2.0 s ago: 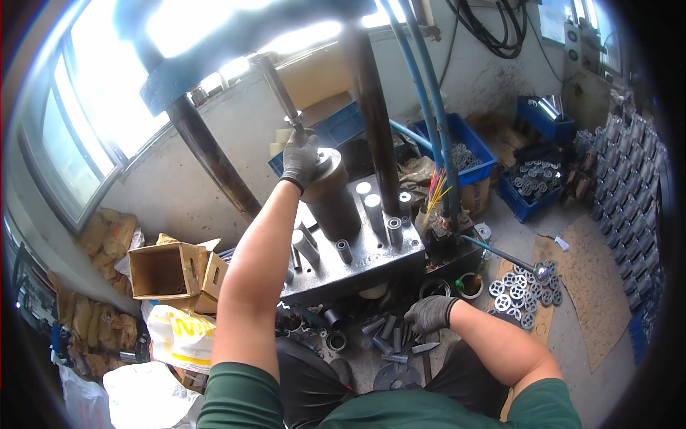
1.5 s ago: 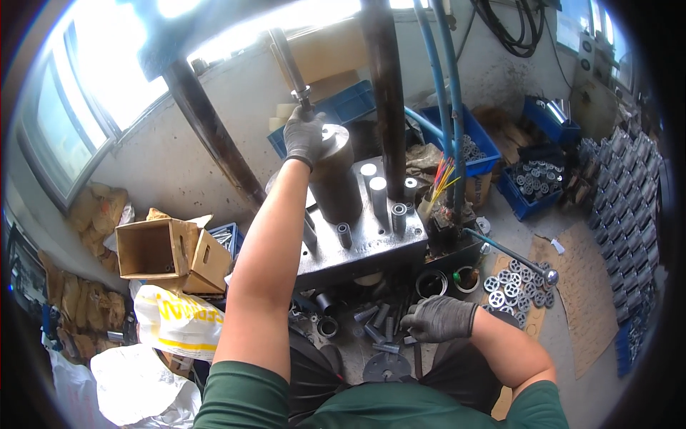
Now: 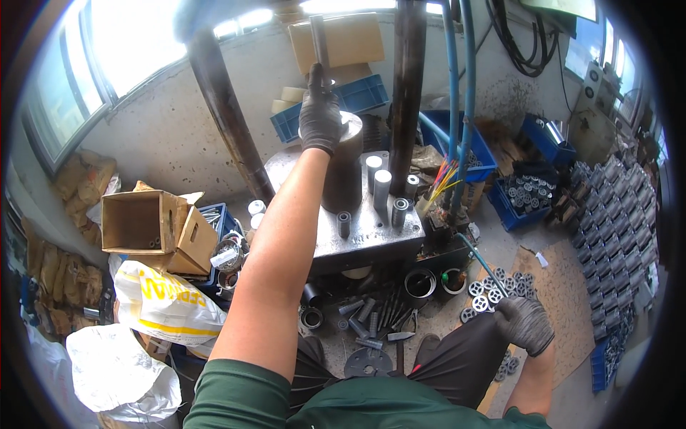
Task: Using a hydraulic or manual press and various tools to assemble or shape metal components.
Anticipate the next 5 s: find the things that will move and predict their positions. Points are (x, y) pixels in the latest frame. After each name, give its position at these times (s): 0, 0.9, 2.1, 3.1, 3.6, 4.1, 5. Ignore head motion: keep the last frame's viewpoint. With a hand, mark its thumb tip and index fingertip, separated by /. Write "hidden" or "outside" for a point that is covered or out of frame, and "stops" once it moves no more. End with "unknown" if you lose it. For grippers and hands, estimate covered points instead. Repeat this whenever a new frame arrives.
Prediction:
steel shaft with gear: (324, 73) (325, 72) (328, 74) (328, 81) (328, 84) stops
left hand: (336, 92)/(325, 64) (336, 95)/(328, 75) (334, 84)/(328, 81) (327, 89)/(333, 91) (322, 96)/(332, 93) (323, 100)/(333, 96) (347, 105)/(335, 99)
right hand: (498, 315)/(502, 311) (500, 315)/(503, 311) (517, 305)/(512, 296) (509, 317)/(510, 315) (512, 322)/(507, 314) (514, 315)/(509, 307) (517, 319)/(514, 316)

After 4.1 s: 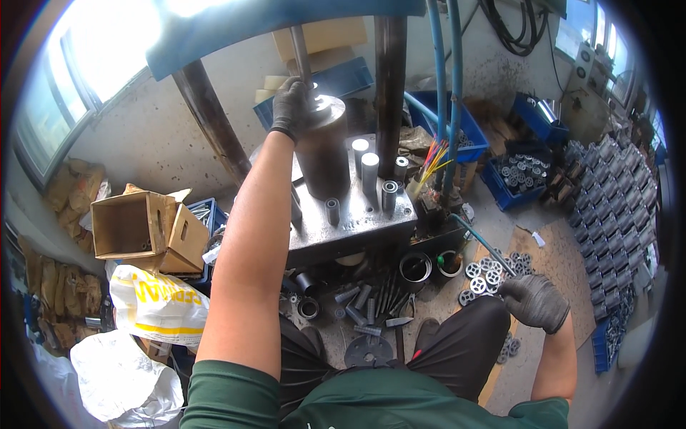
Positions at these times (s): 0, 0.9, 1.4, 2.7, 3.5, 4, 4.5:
press lever with ball knob: (488, 247) (492, 248) (496, 231) (484, 180) (488, 233) (507, 235) (507, 235)
small steel bearing: (332, 203) (332, 203) (332, 203) (332, 203) (322, 202) (315, 201) (335, 127)
left hand: (301, 87)/(312, 83) (326, 90)/(314, 86) (324, 88)/(314, 80) (298, 114)/(295, 104) (340, 207)/(339, 203) (319, 203)/(314, 185) (288, 109)/(282, 103)
right hand: (509, 299)/(504, 290) (513, 303)/(509, 300) (527, 240)/(522, 233) (504, 110)/(502, 108) (509, 254)/(508, 243) (329, 219)/(318, 202) (330, 135)/(346, 132)

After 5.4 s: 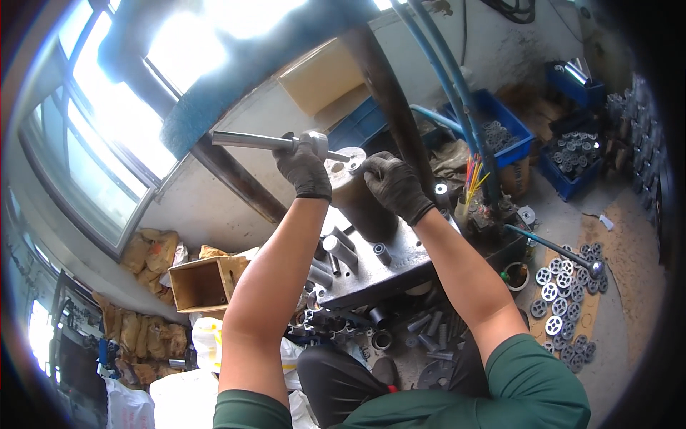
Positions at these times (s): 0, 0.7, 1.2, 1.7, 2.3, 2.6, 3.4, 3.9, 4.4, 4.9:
steel shaft with gear: (285, 145) (300, 134) (298, 135) (303, 129) (323, 108) (321, 111) (319, 107) (320, 109) stops
press lever with ball knob: (553, 247) (544, 233) (536, 222) (522, 192) (528, 212) (536, 244) (536, 261) stops
left hand: (304, 134)/(290, 135) (319, 130)/(307, 128) (321, 131)/(309, 128) (319, 127)/(309, 122) (336, 109)/(329, 105) (335, 111)/(329, 106) (338, 113)/(330, 110) (337, 104)/(330, 111) (333, 102)/(330, 110) (331, 101)/(329, 113)
right hand: (366, 172)/(366, 168) (498, 223)/(502, 215) (553, 174)/(561, 175) (492, 115)/(515, 71) (530, 160)/(535, 134) (564, 284)/(559, 264) (557, 326)/(554, 316) (559, 315)/(557, 308) (559, 319)/(556, 310) (561, 307)/(554, 297)

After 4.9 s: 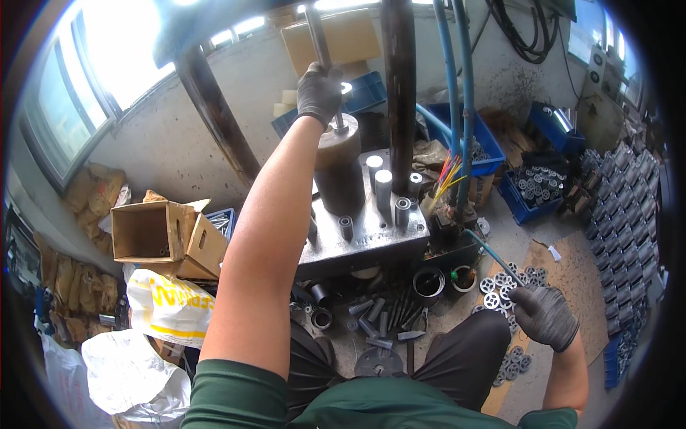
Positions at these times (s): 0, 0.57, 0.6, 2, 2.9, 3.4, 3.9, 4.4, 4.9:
steel shaft with gear: (327, 70) (328, 70) (327, 70) (384, 252) (454, 296) (508, 400) outside hidden hidden
press lever with ball knob: (497, 261) (506, 224) (505, 220) (509, 253) stops
small steel bearing: (341, 131) (341, 131) (341, 131) (401, 299) (440, 285) hidden hidden hidden hidden
left hand: (339, 63)/(332, 75) (340, 63)/(335, 73) (341, 63)/(335, 73) (383, 236)/(387, 247) (366, 259)/(368, 259) (377, 311)/(378, 307) (370, 305)/(372, 300) (224, 280)/(226, 276) (275, 395)/(272, 392)
right hand: (519, 309)/(514, 299) (533, 190)/(531, 184) (531, 172)/(529, 167) (542, 258)/(559, 237) (483, 302)/(451, 290) (524, 392)/(517, 392) outside (523, 318)/(524, 311) (449, 297)/(446, 293)

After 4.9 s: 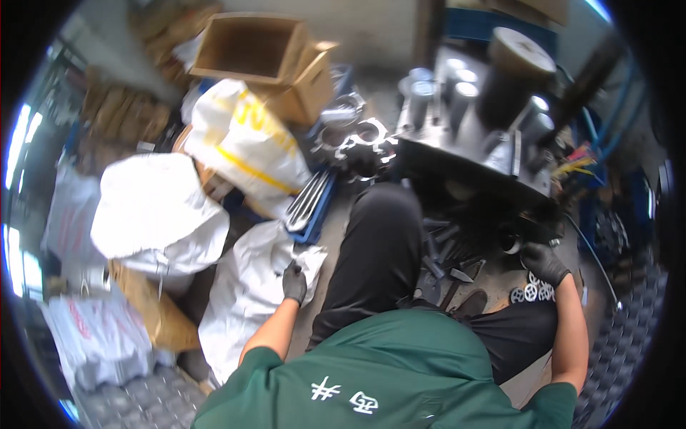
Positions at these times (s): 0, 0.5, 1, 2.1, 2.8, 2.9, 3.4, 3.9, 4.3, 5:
steel shaft: hidden hidden hidden (279, 255) (491, 157) (505, 134) (522, 176) (530, 176) (540, 239) (481, 377)
left hand: (300, 273)/(298, 268) (298, 264)/(292, 268) (313, 254)/(299, 255) (277, 250)/(273, 248) (497, 151)/(504, 120) (502, 159)/(507, 152) (506, 194)/(509, 192) (505, 195)/(510, 191) (509, 225)/(519, 216) (466, 244)/(478, 239)
right hand: (525, 264)/(523, 258) (528, 266)/(525, 263) (539, 262)/(535, 256) (532, 253)/(528, 244) (544, 172)/(548, 154) (540, 169)/(545, 152) (551, 155)/(552, 151) (549, 174)/(549, 160) (549, 224)/(535, 222) (492, 379)/(486, 378)

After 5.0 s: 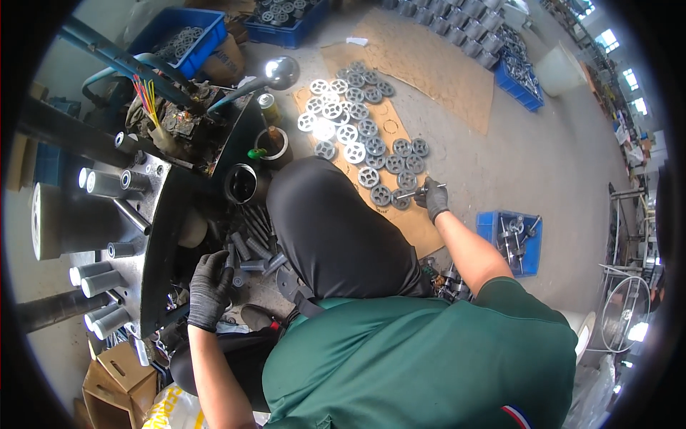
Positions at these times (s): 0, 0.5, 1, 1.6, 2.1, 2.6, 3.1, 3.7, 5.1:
steel shaft: (420, 192) (410, 192) (409, 200) (404, 168) (395, 202) (389, 192) (398, 208) (396, 215) (177, 233)
spoked metal gear: (402, 199) (402, 199) (400, 199) (403, 198) hidden hidden hidden (395, 214) (245, 266)
left hand: (229, 272)/(226, 253) (231, 276)/(228, 262) (230, 282)/(227, 269) (232, 282)/(229, 272) (234, 281)/(230, 267) (231, 283)/(227, 268) (233, 287)/(228, 273) (238, 284)/(233, 270) (222, 245)/(226, 243)
right hand: (427, 177)/(423, 185) (403, 190)/(406, 191) (394, 199)/(402, 192) (398, 185)/(402, 185) (385, 203)/(392, 198) (382, 194)/(393, 195) (401, 213)/(394, 199) (404, 220)/(393, 213) (241, 211)/(243, 201)

